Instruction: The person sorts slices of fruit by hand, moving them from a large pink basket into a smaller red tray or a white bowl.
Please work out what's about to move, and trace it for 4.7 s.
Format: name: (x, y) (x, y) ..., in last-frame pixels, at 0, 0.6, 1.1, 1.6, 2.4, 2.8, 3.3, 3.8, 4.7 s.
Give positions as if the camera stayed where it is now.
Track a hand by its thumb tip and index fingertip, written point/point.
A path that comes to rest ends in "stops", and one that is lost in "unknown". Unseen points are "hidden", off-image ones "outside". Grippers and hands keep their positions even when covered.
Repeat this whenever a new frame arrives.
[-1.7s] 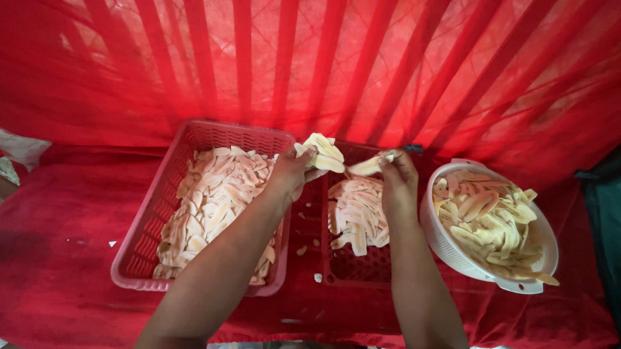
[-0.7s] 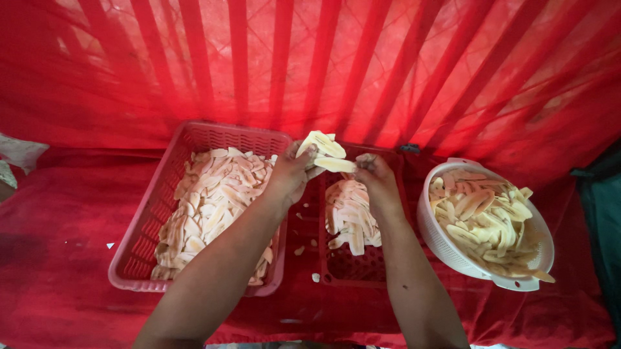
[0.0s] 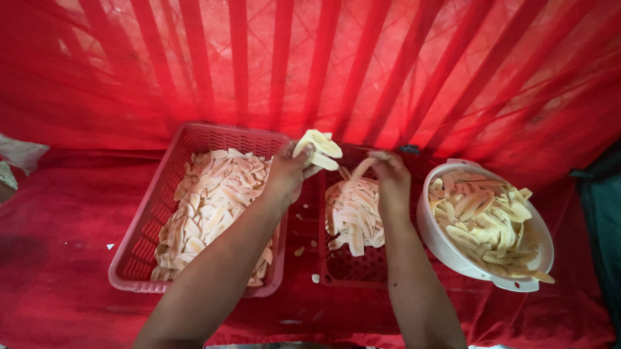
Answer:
bunch of pale banana slices: (319, 148) (335, 163) (337, 173) (337, 177) (335, 178) (330, 176) (331, 177) (328, 179) (337, 180)
left hand: (309, 147)/(314, 142) (333, 160)/(338, 156) (336, 170)/(340, 164) (341, 180)/(344, 169) (334, 175)/(337, 170) (328, 167)/(334, 163) (330, 168)/(337, 160) (328, 167)/(331, 161) (341, 174)/(345, 169)
right hand: (375, 162)/(375, 155) (357, 167)/(358, 158) (352, 170)/(352, 159) (352, 171)/(353, 164) (351, 174)/(348, 163) (363, 162)/(362, 157) (351, 170)/(350, 165) (364, 163)/(362, 157) (352, 170)/(351, 166)

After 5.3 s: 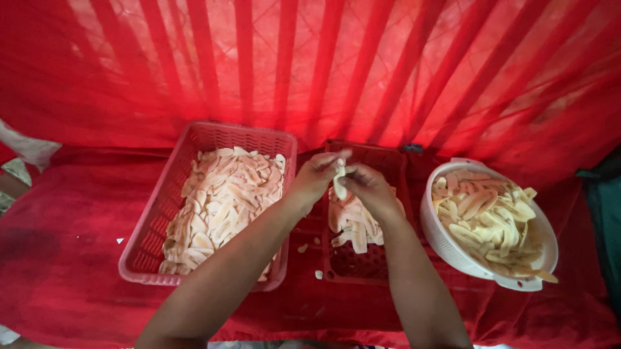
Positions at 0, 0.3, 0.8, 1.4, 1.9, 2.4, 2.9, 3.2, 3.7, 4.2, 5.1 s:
bunch of pale banana slices: (340, 179) (356, 155) hidden hidden hidden hidden hidden hidden hidden hidden hidden
handful of pale banana slices: hidden hidden hidden hidden hidden (240, 189) (244, 181) (290, 173) (329, 170) (333, 173) (327, 169)
left hand: (342, 160)/(347, 153) (284, 134)/(285, 132) (249, 186)/(226, 170) (234, 205)/(218, 201) (246, 201)/(231, 195) (253, 193)/(241, 194) (241, 182)/(242, 181) (288, 176)/(291, 165) (327, 173)/(334, 157) (329, 179)/(337, 166) (327, 175)/(332, 161)
right hand: (342, 180)/(338, 171) (365, 162)/(362, 152) (369, 159)/(370, 151) (366, 161)/(366, 152) (365, 160)/(366, 151) (364, 161)/(364, 152) (353, 164)/(352, 155) (336, 182)/(336, 163) (362, 164)/(360, 154) (352, 168)/(351, 162) (344, 175)/(347, 162)

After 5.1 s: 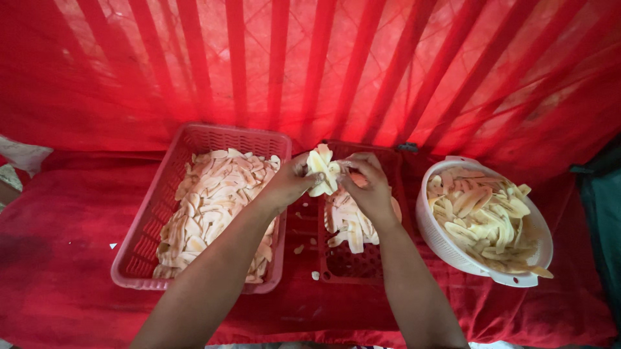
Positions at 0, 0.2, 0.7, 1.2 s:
left hand: (322, 176)/(327, 162) (323, 176)/(327, 162) (316, 167)/(319, 156) (325, 190)/(330, 158)
right hand: (340, 177)/(342, 163) (337, 180)/(342, 166) (325, 195)/(331, 175) (358, 164)/(353, 158)

